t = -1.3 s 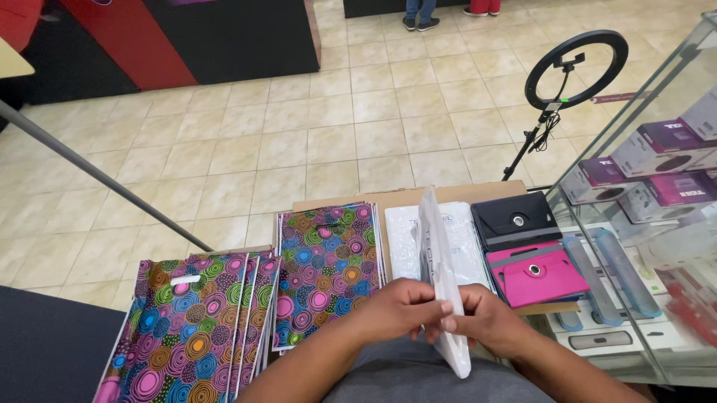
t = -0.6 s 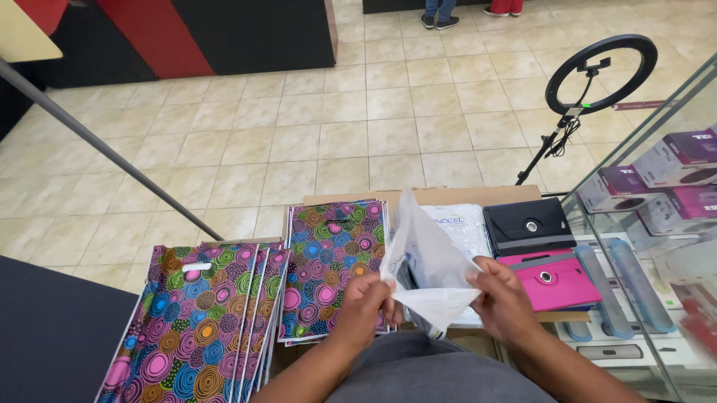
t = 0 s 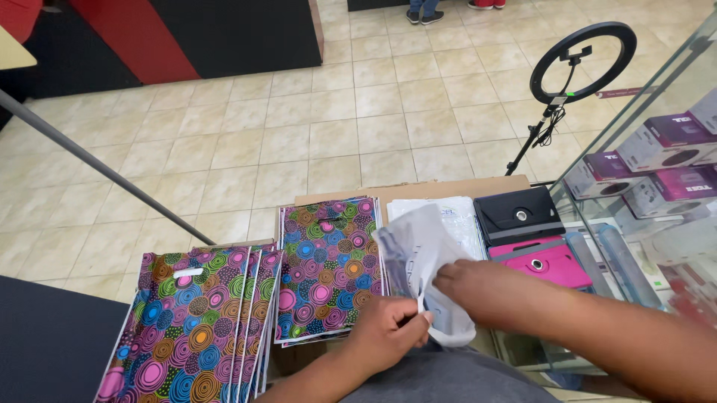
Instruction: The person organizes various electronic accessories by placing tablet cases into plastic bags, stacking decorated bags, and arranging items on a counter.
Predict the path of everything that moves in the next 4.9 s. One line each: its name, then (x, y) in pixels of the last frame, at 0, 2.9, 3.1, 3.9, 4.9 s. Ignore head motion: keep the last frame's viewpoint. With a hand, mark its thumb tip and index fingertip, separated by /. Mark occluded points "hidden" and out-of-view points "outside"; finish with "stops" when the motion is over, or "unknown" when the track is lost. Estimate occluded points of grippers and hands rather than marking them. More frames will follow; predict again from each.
white Tecnocel plastic pouch: (426, 269) hidden (358, 254) (436, 261) (436, 249)
colorful circle-patterned bag: (327, 269) (327, 269) (327, 269) (350, 267) (326, 271)
right hand: (464, 304)/(441, 296) (487, 237)/(501, 206) (483, 227)/(502, 198) (481, 294)/(471, 271) (448, 312)/(440, 287)

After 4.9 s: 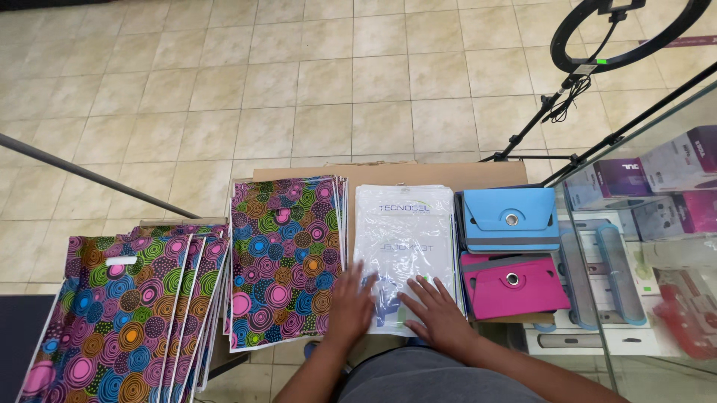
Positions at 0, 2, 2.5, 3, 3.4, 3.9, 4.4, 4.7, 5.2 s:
colorful circle-patterned bag: (110, 319) hidden hidden (154, 316) (198, 302) (265, 289) (189, 271) (246, 257) (280, 257)
white Tecnocel plastic pouch: hidden hidden hidden hidden hidden (403, 267) (533, 252) (490, 284) (502, 286)
black tablet case with gray strap: hidden hidden hidden hidden hidden hidden (475, 244) (434, 286) (448, 287)
right hand: (405, 321)/(399, 293) (345, 308)/(339, 306) (330, 310)/(321, 302) (312, 301)/(316, 267) (356, 300)/(345, 276) (407, 293)/(388, 281) (568, 286)/(551, 255) (553, 310)/(524, 291) (549, 317)/(530, 291)

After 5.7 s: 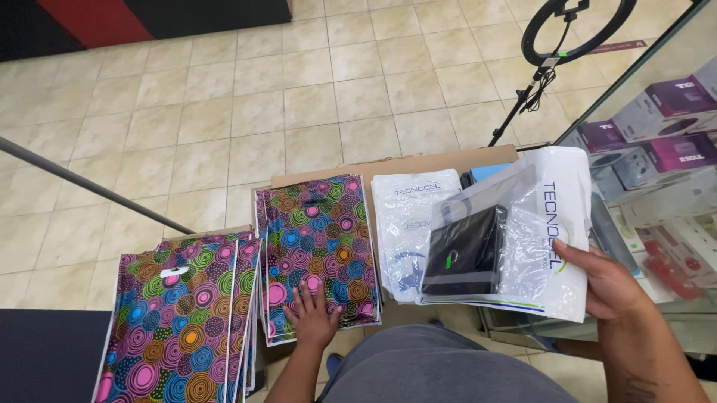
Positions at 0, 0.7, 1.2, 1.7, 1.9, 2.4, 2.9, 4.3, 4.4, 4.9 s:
white Tecnocel plastic pouch: (510, 237) (506, 238) (497, 244) (443, 245) (410, 274) (387, 284) (386, 271) (385, 289) (349, 277) (280, 243)
black tablet case with gray strap: (465, 254) (461, 258) (456, 265) (419, 271) (413, 274) (393, 284) (369, 295) (451, 278) (501, 246) (544, 256)
left hand: (342, 304)/(318, 279) (381, 308)/(356, 271) (382, 320)/(382, 288) (359, 283)/(368, 275) (387, 302)/(388, 320) (391, 303)/(388, 320) (353, 304)/(351, 330) (300, 295)/(297, 286) (265, 291)/(263, 286) (242, 280)/(237, 273)
right hand: (557, 247)/(539, 236) (546, 249)/(530, 236) (522, 259)/(507, 251) (466, 278)/(451, 270) (410, 313)/(404, 309) (388, 316)/(376, 327) (432, 280)/(451, 281) (504, 237)/(508, 226) (539, 236)/(529, 232) (531, 278)/(527, 277)

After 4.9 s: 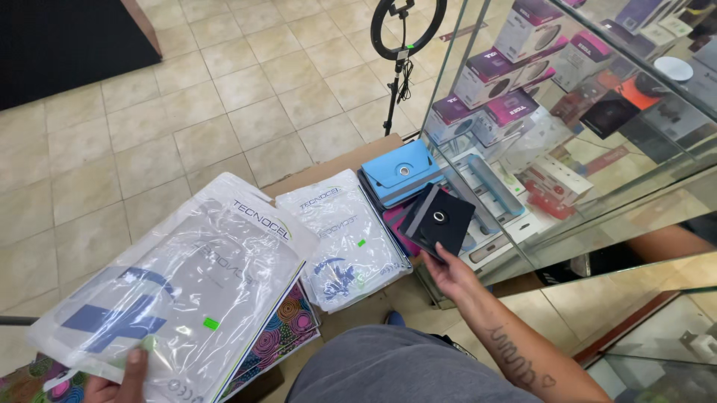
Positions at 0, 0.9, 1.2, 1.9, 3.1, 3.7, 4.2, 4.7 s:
white Tecnocel plastic pouch: (179, 297) (176, 314) (225, 260) (332, 266) (286, 347) (304, 344) (300, 341) (293, 341)
black tablet case with gray strap: (438, 222) (429, 216) (421, 217) stops
left hand: (141, 352)/(136, 346) (139, 371)/(124, 358) (236, 319)/(230, 317) (284, 362)/(291, 331) unknown
right hand: (437, 244)/(435, 244) (415, 243)/(427, 255) (352, 279)/(341, 291) (385, 298)/(367, 287) (368, 323)/(351, 329) (354, 322)/(354, 323) (356, 303)/(366, 313) (356, 300)/(354, 304)

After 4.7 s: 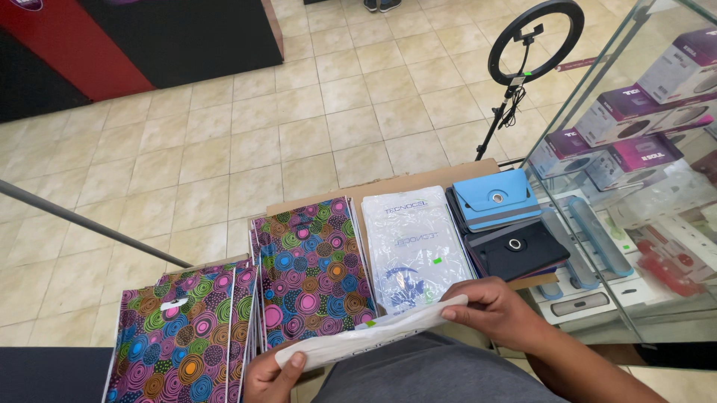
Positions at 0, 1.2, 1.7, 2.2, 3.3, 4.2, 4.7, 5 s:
white Tecnocel plastic pouch: (372, 335) (368, 334) (361, 341) (363, 342) (366, 282) (417, 259) (421, 253) (423, 251)
left hand: (302, 356)/(312, 344) (332, 360)/(340, 335) (349, 357)/(348, 339) (360, 346)/(362, 343) (316, 328)/(321, 329) (395, 280)/(385, 270) (349, 303)/(345, 293) (237, 339)/(224, 330)
right hand: (442, 314)/(438, 317) (415, 327)/(410, 327) (400, 326)/(391, 323) (374, 348)/(375, 340) (434, 282)/(450, 238) (473, 304)/(467, 284) (466, 304)/(475, 279) (473, 301)/(479, 278)

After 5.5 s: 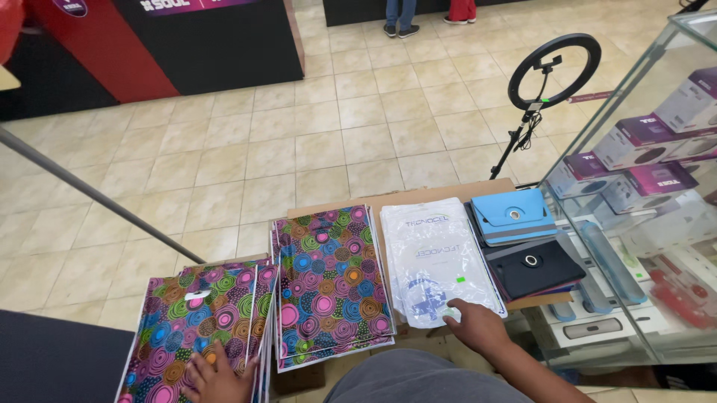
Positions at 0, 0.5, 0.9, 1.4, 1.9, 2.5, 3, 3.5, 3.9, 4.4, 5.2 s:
colorful circle-patterned bag: (193, 336) (185, 343) (180, 330) (335, 266) (408, 268) (396, 250) (347, 262) (354, 293) (377, 309) (300, 280) (321, 285)
white Tecnocel plastic pouch: hidden hidden hidden hidden hidden hidden hidden hidden hidden (528, 241) (553, 258)
black tablet case with silver ring: hidden hidden hidden hidden hidden hidden hidden hidden hidden (487, 247) (506, 262)
left hand: (257, 354)/(212, 339) (222, 355)/(221, 352) (172, 356)/(182, 365) (293, 299)/(306, 294) (407, 322)/(413, 302) (325, 299)/(322, 288) (263, 312)/(253, 296) (262, 329)/(254, 309) (265, 326)/(267, 306) (225, 318)/(224, 320) (319, 337)/(328, 333)
right hand: (445, 319)/(450, 307) (422, 323)/(426, 310) (422, 325)/(423, 314) (382, 331)/(370, 280) (421, 268)/(413, 263) (429, 295)/(419, 274) (487, 259)/(480, 226) (471, 283)/(458, 260) (470, 280)/(463, 275) (584, 234)/(564, 219) (593, 247)/(581, 232)

